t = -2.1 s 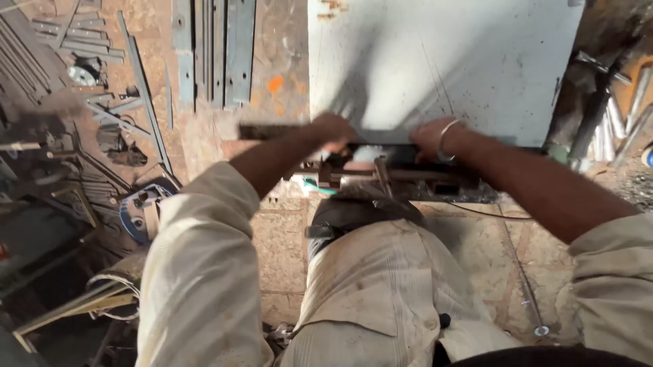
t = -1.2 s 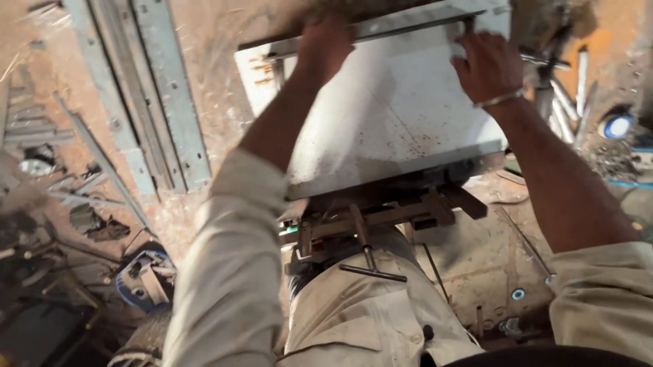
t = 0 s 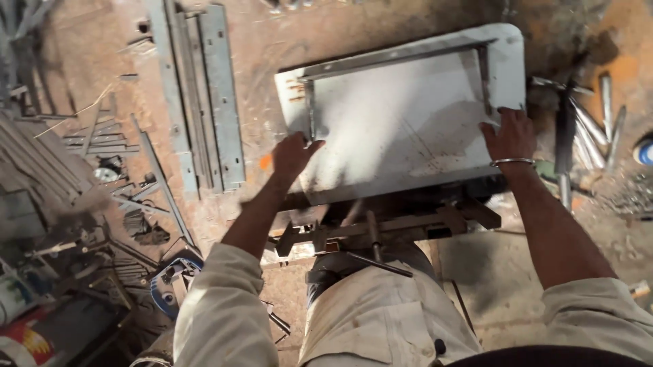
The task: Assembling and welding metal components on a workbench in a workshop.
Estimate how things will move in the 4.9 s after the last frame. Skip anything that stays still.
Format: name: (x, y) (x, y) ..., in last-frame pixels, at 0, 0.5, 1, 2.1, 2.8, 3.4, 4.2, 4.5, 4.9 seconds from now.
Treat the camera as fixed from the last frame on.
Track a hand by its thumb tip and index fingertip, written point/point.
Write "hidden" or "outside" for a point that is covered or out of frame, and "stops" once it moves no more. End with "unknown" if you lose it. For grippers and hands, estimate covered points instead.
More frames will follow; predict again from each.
flat steel bar with two welded pins: (396, 58) (399, 141) (385, 45) outside outside outside outside hidden hidden
left hand: (325, 146)/(303, 145) (308, 148)/(298, 155) (240, 46)/(231, 65) outside outside outside (195, 73)/(186, 57) (229, 178)/(218, 157) (228, 194)/(214, 181)
right hand: (482, 125)/(500, 110) (512, 119)/(525, 118) outside/(591, 3) outside (557, 89)/(570, 80) (573, 137)/(580, 127) (565, 144)/(569, 132) (528, 147)/(525, 134) (522, 158)/(525, 143)

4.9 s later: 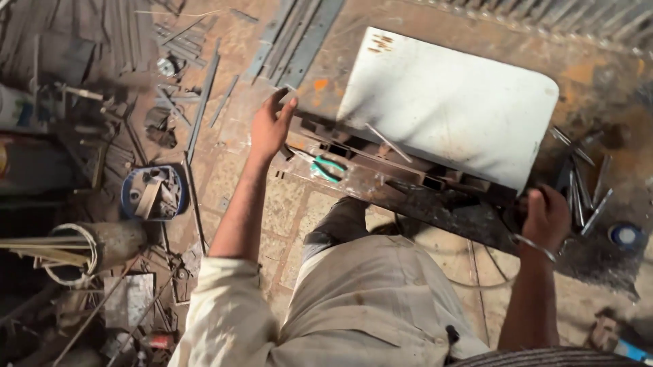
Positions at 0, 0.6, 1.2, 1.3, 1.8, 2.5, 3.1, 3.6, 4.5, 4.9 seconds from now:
flat steel bar with three holes: (314, 31) (314, 31) (359, 18) (358, 17) (315, 10) (501, 198) (494, 188) (425, 65) (416, 57) (416, 61)
left hand: (294, 101)/(284, 89) (337, 94)/(328, 81) (346, 90)/(342, 88) (345, 93)/(342, 93) (304, 68)/(314, 80) (344, 171)/(351, 177) (357, 168)/(363, 154) (318, 84)/(310, 77) (328, 107)/(328, 109) (330, 107)/(326, 108)
right hand: (531, 192)/(536, 185) (469, 175)/(479, 160) (416, 166)/(426, 145) (418, 169)/(429, 148) (451, 152)/(458, 132) (586, 140)/(576, 146) (574, 180)/(575, 178) (498, 129)/(499, 126) (454, 169)/(458, 170) (454, 171)/(459, 174)

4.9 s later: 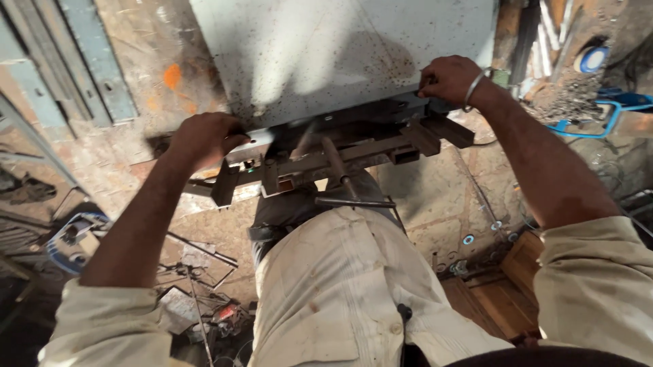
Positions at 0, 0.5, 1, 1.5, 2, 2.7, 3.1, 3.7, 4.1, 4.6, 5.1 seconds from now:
flat steel bar with three holes: (337, 119) (330, 119) (330, 119) (343, 128) (344, 130) (342, 127) (346, 123) (325, 94) (318, 52) (305, 38) (364, 38)
left hand: (247, 141)/(240, 137) (242, 125)/(242, 136) (248, 143)/(249, 130) (264, 156)/(260, 144) (264, 162)/(259, 152) (265, 155)/(269, 137) (256, 148)/(260, 142) (233, 130)/(237, 120) (230, 78)/(223, 65) (205, 50)/(211, 47) (250, 35)/(248, 37)
right hand: (420, 95)/(426, 90) (427, 83)/(431, 80) (413, 79)/(409, 76) (420, 91)/(417, 85) (425, 93)/(421, 85) (419, 90)/(420, 82) (428, 88)/(425, 83) (391, 60)/(393, 58) outside (429, 26)/outside (465, 39)/(474, 25)

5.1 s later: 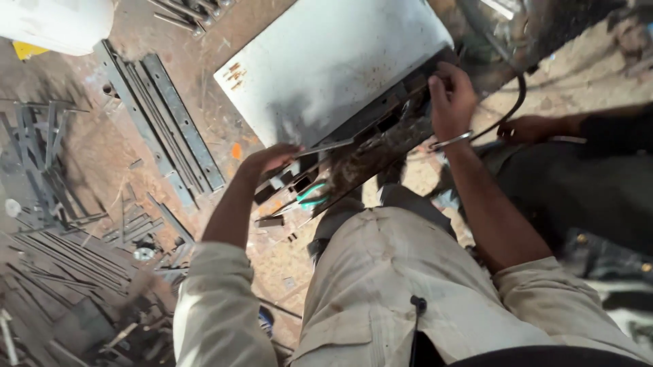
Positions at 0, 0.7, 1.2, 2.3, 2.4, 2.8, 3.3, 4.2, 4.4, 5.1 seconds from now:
left hand: (300, 148)/(303, 152) (340, 129)/(337, 139) (340, 125)/(337, 138) (345, 119)/(342, 133) (345, 118)/(341, 128) (345, 116)/(340, 124) (346, 116)/(341, 130) (350, 109)/(347, 133) stops
right hand: (433, 76)/(438, 65) (366, 149)/(369, 136) (363, 145)/(369, 112) (384, 168)/(398, 145) (385, 164)/(397, 148) (396, 150)/(403, 139) (375, 156)/(401, 131) (343, 153)/(370, 126) stops

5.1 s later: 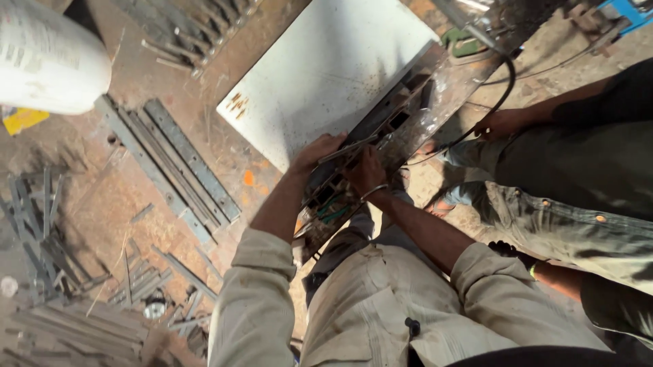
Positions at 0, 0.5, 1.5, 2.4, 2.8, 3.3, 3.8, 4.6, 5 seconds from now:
flat steel bar with three holes: (365, 125) (361, 132) (359, 120) (372, 99) (356, 118) (334, 142) (366, 96) (362, 112) (351, 139)
clamp screw with T-handle: (347, 149) (347, 149) (347, 149) (306, 137) (292, 145) (301, 157) (294, 148) (282, 152) (276, 149)
left hand: (345, 132)/(347, 153) (349, 130)/(349, 154) (344, 128)/(348, 130) (336, 134)/(339, 141) (334, 131)/(338, 142) (336, 128)/(338, 145) (337, 128)/(338, 141) (324, 143)/(327, 137) (299, 152)/(301, 143)
right hand: (340, 169)/(359, 144) (338, 166)/(359, 139) (323, 210)/(315, 156) (311, 138)/(301, 115) (322, 152)/(299, 144) (311, 165)/(313, 138) (300, 147)/(314, 135) (303, 154)/(301, 147) (301, 143)/(301, 137)

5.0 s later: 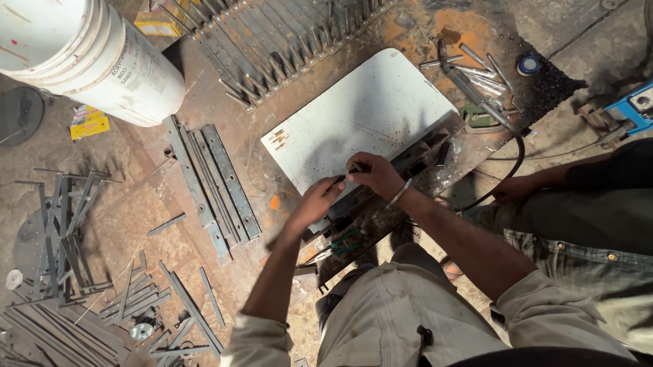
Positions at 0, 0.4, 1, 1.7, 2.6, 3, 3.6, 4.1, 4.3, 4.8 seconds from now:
clamp screw with T-handle: (352, 171) (360, 181) (379, 214) (495, 192) stops
left hand: (345, 185)/(344, 178) (359, 209)/(355, 197) (340, 214)/(328, 213) (339, 212)/(326, 215) (330, 206)/(323, 214) (328, 201)/(319, 210) (326, 185)/(318, 193) (323, 170)/(314, 173) (321, 171)/(312, 174) (322, 198)/(312, 202)
right hand: (351, 177)/(351, 172) (346, 184)/(347, 180) (339, 208)/(341, 200) (496, 97)/(502, 96) (458, 114)/(476, 99) (473, 113)/(497, 96) (463, 164)/(484, 147) (441, 184)/(459, 163) (438, 189)/(455, 169) (464, 159)/(487, 142)

